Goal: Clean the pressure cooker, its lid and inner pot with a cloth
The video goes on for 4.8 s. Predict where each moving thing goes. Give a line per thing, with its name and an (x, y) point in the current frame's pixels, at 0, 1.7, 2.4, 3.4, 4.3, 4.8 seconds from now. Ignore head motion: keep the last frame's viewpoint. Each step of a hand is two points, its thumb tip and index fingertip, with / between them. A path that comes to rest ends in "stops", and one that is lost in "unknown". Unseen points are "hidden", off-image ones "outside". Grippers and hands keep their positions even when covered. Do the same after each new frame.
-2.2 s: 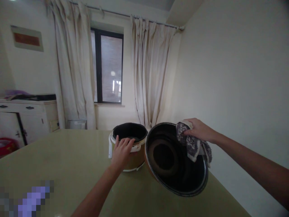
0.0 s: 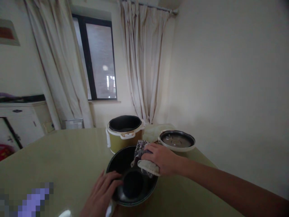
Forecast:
gold inner pot with black interior: (132, 179) (130, 191) (139, 183) (137, 200) stops
beige and gray patterned cloth: (144, 159) (159, 167) (157, 159) (145, 145) (149, 149) (143, 160)
right hand: (147, 170)/(140, 160) (151, 159)/(149, 159) (151, 156)/(149, 154) (160, 120)/(160, 131) (167, 97)/(164, 97) (149, 129)/(150, 129)

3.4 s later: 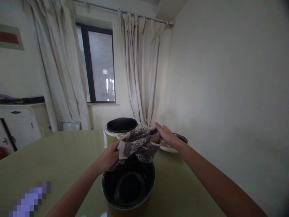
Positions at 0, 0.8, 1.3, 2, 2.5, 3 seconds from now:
beige and gray patterned cloth: (139, 145) (143, 148) (137, 158) (129, 156) (141, 148) (135, 146)
left hand: (130, 150)/(131, 145) (115, 161)/(116, 147) (124, 122)/(134, 127) (95, 129)/(110, 122) (120, 139)/(127, 135) (111, 123)/(107, 116)
right hand: (154, 122)/(154, 132) (159, 100)/(157, 101) (143, 129)/(145, 130) (137, 132)/(134, 132) (141, 112)/(141, 97) (153, 115)/(151, 104)

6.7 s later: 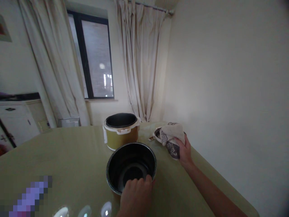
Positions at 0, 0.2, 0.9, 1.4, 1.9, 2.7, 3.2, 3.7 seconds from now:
gold inner pot with black interior: (131, 171) (131, 169) (135, 165) (139, 158) (145, 168) (140, 169) (143, 169) (143, 170)
beige and gray patterned cloth: (172, 139) (161, 153) (159, 152) (163, 163) (151, 145) (141, 149) (144, 175) (137, 149)
left hand: (149, 181)/(148, 184) (141, 170)/(139, 179) (115, 155)/(118, 159) (122, 156)/(126, 155) (136, 167)/(138, 176) (151, 189)/(145, 192) (155, 193)/(146, 191) (154, 193)/(144, 193)
right hand: (175, 138)/(176, 132) (165, 153)/(163, 145) (156, 141)/(144, 147) (162, 175)/(165, 158) (146, 167)/(142, 146) (143, 159)/(138, 152) (133, 173)/(129, 174) (141, 162)/(143, 165)

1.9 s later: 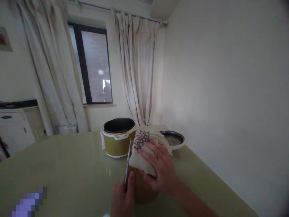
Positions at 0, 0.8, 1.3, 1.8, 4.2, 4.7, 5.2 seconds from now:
gold inner pot with black interior: (142, 174) (138, 176) (142, 175) (141, 177) (125, 174) (115, 174) (111, 177)
beige and gray patterned cloth: (148, 150) (139, 154) (142, 181) (135, 154) (150, 169) (146, 173) hidden
left hand: (133, 173)/(135, 183) (149, 196)/(143, 200) (154, 201)/(144, 199) (152, 201)/(142, 201) (124, 194)/(122, 195) (137, 180)/(140, 162) (127, 182)/(128, 181)
right hand: (143, 174)/(139, 151) (141, 165)/(136, 157) (131, 180)/(127, 181) (140, 169)/(141, 172) (153, 159)/(145, 158) (148, 173)/(147, 163) unknown

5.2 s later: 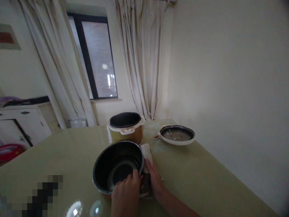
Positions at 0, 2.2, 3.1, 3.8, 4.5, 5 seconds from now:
gold inner pot with black interior: (119, 170) hidden hidden (135, 176) (134, 176) (135, 169)
beige and gray patterned cloth: hidden (162, 158) (156, 143) (138, 176) (121, 157) hidden

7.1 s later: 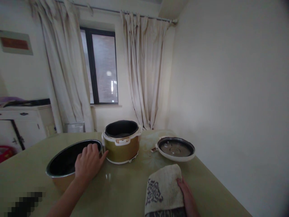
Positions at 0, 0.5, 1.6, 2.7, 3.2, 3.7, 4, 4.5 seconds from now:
beige and gray patterned cloth: hidden (182, 191) (143, 162) (120, 142) (148, 158) (134, 159) (123, 160) (131, 160)
olive and white pressure cooker body: (121, 142) (123, 142) (129, 164) (136, 169) (135, 168) stops
left hand: (106, 150)/(99, 151) (133, 139)/(129, 138) (132, 178)/(122, 152) (130, 191)/(106, 162) (128, 188)/(105, 162) (128, 189)/(105, 162) (128, 188)/(105, 162) (124, 185)/(105, 162)

